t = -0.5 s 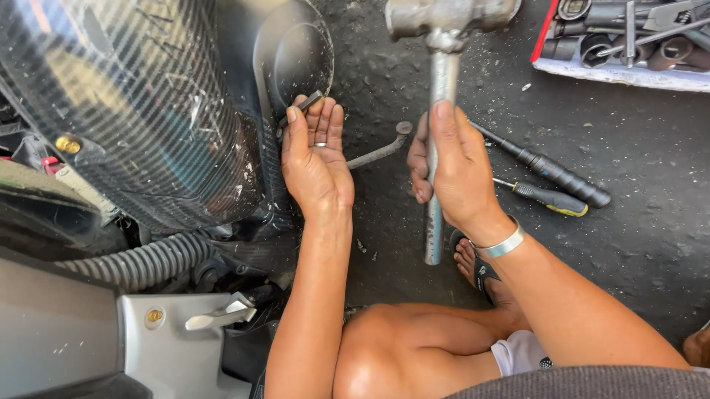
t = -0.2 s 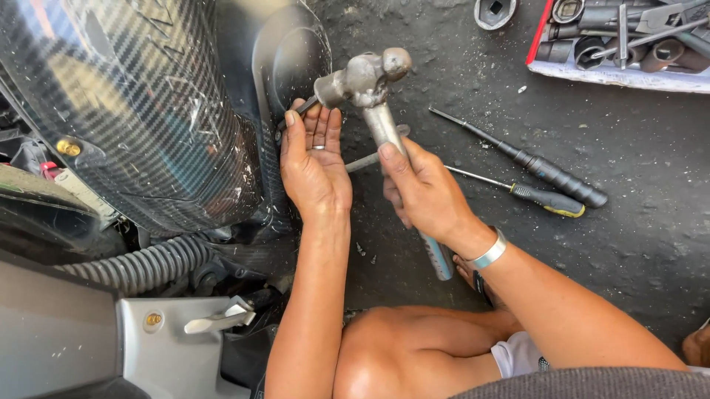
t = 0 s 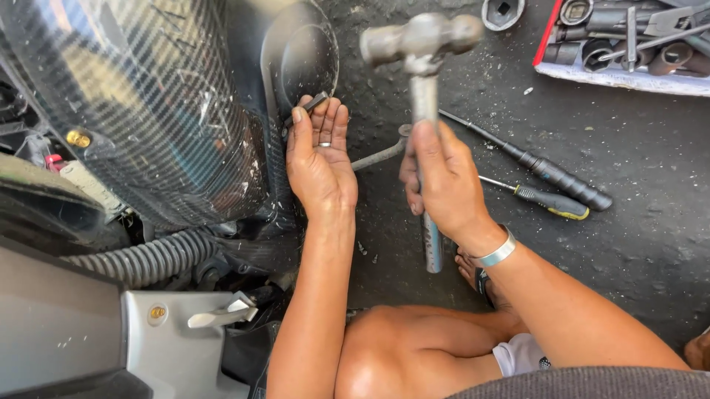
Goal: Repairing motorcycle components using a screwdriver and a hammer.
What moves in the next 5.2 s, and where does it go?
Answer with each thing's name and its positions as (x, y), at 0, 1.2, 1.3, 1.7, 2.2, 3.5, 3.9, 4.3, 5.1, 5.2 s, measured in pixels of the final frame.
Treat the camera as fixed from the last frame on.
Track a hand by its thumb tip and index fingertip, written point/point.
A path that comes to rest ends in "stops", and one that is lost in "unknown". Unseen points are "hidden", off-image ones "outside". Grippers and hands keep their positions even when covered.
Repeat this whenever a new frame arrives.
steel ball-peen hammer: (426, 116) (434, 113) (440, 110) (451, 99) (416, 128) (400, 149) (398, 149) (394, 146) (397, 142) (403, 138)
short dark metal punch: (308, 106) (310, 108) (309, 109) (309, 107) (318, 119) (311, 115) stops
left hand: (296, 110)/(307, 98) (298, 111)/(308, 99) (297, 111)/(307, 99) (295, 111)/(307, 99) (312, 119)/(321, 107) (297, 119)/(312, 105) (297, 119)/(311, 105) stops
right hand: (426, 123)/(409, 155) (435, 122)/(415, 150) (437, 120)/(415, 148) (448, 107)/(422, 139) (413, 129)/(410, 165) (397, 153)/(394, 181) (395, 154)/(392, 181) (392, 151)/(390, 176) (394, 149)/(394, 177) (402, 146)/(399, 173)

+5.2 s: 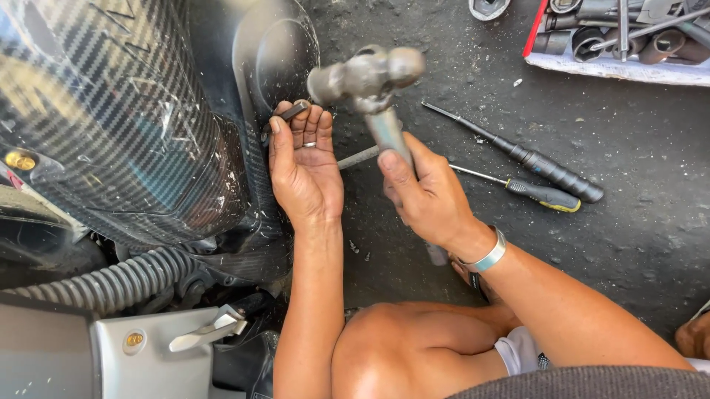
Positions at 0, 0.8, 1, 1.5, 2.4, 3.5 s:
steel ball-peen hammer: (390, 142) (419, 123) (397, 135) (390, 140) (388, 137) (431, 114)
right hand: (389, 150)/(388, 178) (410, 137)/(400, 165) (395, 145)/(397, 172) (385, 148)/(385, 177) (388, 146)/(388, 174) (428, 129)/(405, 167)

